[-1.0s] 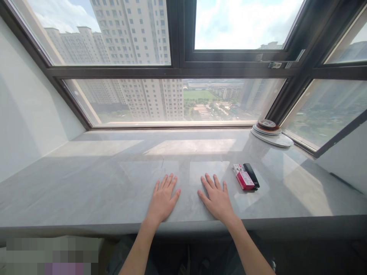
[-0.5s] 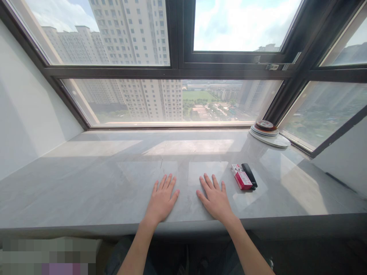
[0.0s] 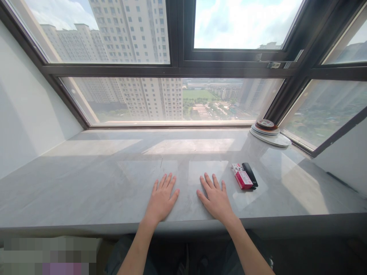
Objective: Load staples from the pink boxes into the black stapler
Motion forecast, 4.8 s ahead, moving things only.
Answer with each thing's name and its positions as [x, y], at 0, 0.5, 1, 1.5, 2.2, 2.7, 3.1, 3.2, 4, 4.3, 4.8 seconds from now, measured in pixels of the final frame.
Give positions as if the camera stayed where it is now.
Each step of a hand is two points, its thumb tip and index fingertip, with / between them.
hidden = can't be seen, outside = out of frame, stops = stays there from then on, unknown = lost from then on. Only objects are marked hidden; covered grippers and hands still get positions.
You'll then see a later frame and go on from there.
black stapler: [250, 175] [250, 175] [250, 175] [250, 172] [196, 182] [210, 189] [210, 188] [209, 188] [198, 185] [188, 182] [200, 185]
pink staple box: [244, 178] [244, 178] [244, 178] [242, 179] [185, 185] [164, 181] [146, 195] stops
pink staple box: hidden hidden hidden hidden hidden [177, 191] [177, 191] [177, 191] [188, 202] [185, 201] [185, 201]
small white box: [237, 168] [237, 168] [237, 168] [236, 168] [185, 174] [185, 170] stops

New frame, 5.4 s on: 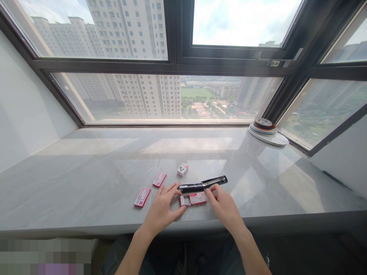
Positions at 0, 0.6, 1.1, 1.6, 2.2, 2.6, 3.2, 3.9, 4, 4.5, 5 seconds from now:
black stapler: [199, 186] [204, 184] [204, 185] [207, 184] [201, 186] [201, 186] [189, 184] [192, 184] [191, 184] [198, 184] [200, 183]
pink staple box: [159, 179] [159, 179] [159, 179] [159, 179] [159, 179] [159, 179] [159, 179] [159, 179] [159, 179] [168, 175] [177, 171]
pink staple box: [195, 199] [185, 200] [186, 200] [180, 202] [192, 198] [193, 198] [193, 198] [150, 197] [149, 196] [171, 190] hidden
left hand: [184, 207]/[183, 198] [184, 206]/[185, 196] [184, 205]/[184, 196] [185, 206]/[186, 192] [184, 197]/[182, 205] [187, 197]/[188, 193] [193, 198]/[192, 197] [153, 196]/[146, 199] [155, 197]/[151, 194] [174, 189]/[173, 174] [186, 183]/[187, 173]
right hand: [207, 191]/[207, 196] [184, 186]/[184, 185] [188, 186]/[187, 187] [184, 197]/[184, 198] [202, 196]/[205, 205] [217, 187]/[217, 181] [190, 189]/[193, 184] [193, 187]/[197, 183] [193, 186]/[198, 183] [200, 186]/[202, 185] [200, 188]/[199, 182]

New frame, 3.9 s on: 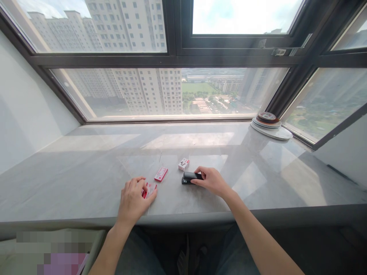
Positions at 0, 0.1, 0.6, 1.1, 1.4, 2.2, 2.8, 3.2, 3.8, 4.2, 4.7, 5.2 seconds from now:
black stapler: [192, 178] [192, 178] [198, 178] [201, 177] [176, 178] [149, 174] stops
pink staple box: [144, 191] hidden hidden hidden hidden hidden hidden [133, 181] stops
pink staple box: [161, 174] [161, 174] [168, 170] [177, 166] [166, 168] [141, 166] stops
pink staple box: [151, 190] [150, 190] [171, 184] hidden hidden hidden hidden [140, 182] stops
small white box: [183, 164] [183, 164] [183, 164] [184, 166] [170, 171] [144, 168] stops
left hand: [154, 190]/[148, 193] [156, 190]/[152, 188] [174, 183]/[173, 168] [186, 177]/[187, 167] [169, 182]/[172, 173] [144, 175]/[146, 169] [138, 175]/[143, 168] [188, 187]/[185, 173] stops
right hand: [193, 180]/[197, 177] [193, 180]/[198, 177] [201, 180]/[202, 178] [200, 182]/[200, 176] [175, 186]/[173, 179] [147, 182]/[148, 178] [202, 178]/[198, 170] [199, 188]/[201, 173] [196, 189]/[202, 173] [196, 188]/[202, 173] unknown

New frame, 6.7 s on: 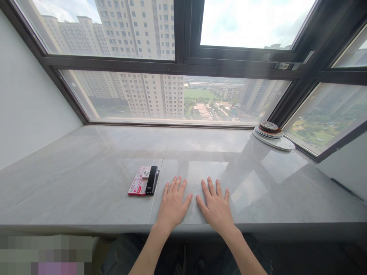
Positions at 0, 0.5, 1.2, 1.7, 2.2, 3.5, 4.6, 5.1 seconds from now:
black stapler: [153, 180] [153, 180] [179, 181] [190, 179] [201, 179] stops
pink staple box: [142, 187] [142, 187] [142, 187] [142, 187] [142, 187] [198, 197] [192, 198] [197, 197]
left hand: [190, 195]/[188, 180] [188, 211]/[189, 193] [173, 230]/[178, 215] [186, 201]/[187, 187] [170, 192]/[168, 180] [187, 202]/[189, 188] [187, 203]/[188, 188] [187, 196]/[188, 189]

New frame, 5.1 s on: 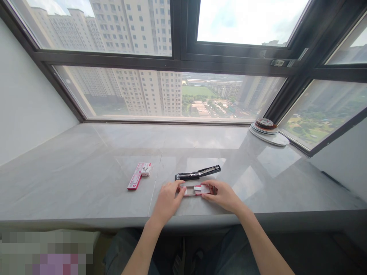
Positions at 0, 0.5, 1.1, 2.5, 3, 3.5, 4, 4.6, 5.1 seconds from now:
strip of staples: [191, 189] [194, 190] [189, 180] [187, 180] [187, 180] [184, 182] [186, 181] [186, 181] hidden
left hand: [185, 189]/[186, 183] [180, 181]/[177, 175] [183, 188]/[181, 184] [181, 187]/[185, 181] [181, 187]/[185, 182] [185, 186]/[183, 180] [186, 184]/[186, 181] stops
right hand: [204, 195]/[203, 184] [196, 193]/[195, 190] [191, 181]/[188, 180] [192, 177]/[192, 181] [192, 178]/[192, 181] [189, 176]/[189, 179] [191, 177]/[192, 180] [191, 177]/[190, 184] [208, 172]/[206, 170]

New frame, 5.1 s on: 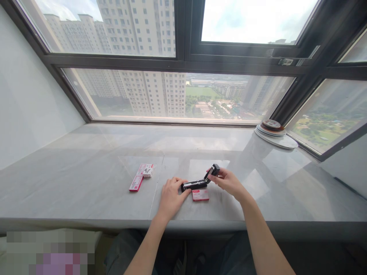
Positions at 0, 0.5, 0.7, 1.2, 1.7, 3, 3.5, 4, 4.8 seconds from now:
black stapler: [202, 182] [194, 181] [204, 179] [207, 188] [203, 189] stops
pink staple box: [143, 168] [143, 168] [143, 168] [143, 168] [143, 168] [142, 168] [148, 192] [196, 194] [192, 192]
pink staple box: [201, 195] [201, 195] [204, 199] [196, 197] [196, 202] [196, 202] [196, 202] hidden hidden
small white box: [147, 171] [147, 171] [147, 171] [147, 171] [147, 171] [147, 171] [147, 171] [147, 171] [187, 177]
left hand: [189, 190]/[190, 183] [184, 189]/[188, 181] [192, 197]/[210, 195] [190, 205]/[195, 183] [158, 181]/[151, 174] [151, 174]/[148, 163] [148, 199]/[146, 192] [199, 205]/[198, 187] [185, 173]/[182, 183]
right hand: [211, 176]/[209, 174] [199, 184]/[198, 182] [205, 180]/[209, 179] [209, 188]/[206, 185] [205, 189]/[205, 184] [203, 190]/[203, 186] [203, 190]/[206, 180] [203, 191]/[201, 185] [195, 206]/[196, 188]

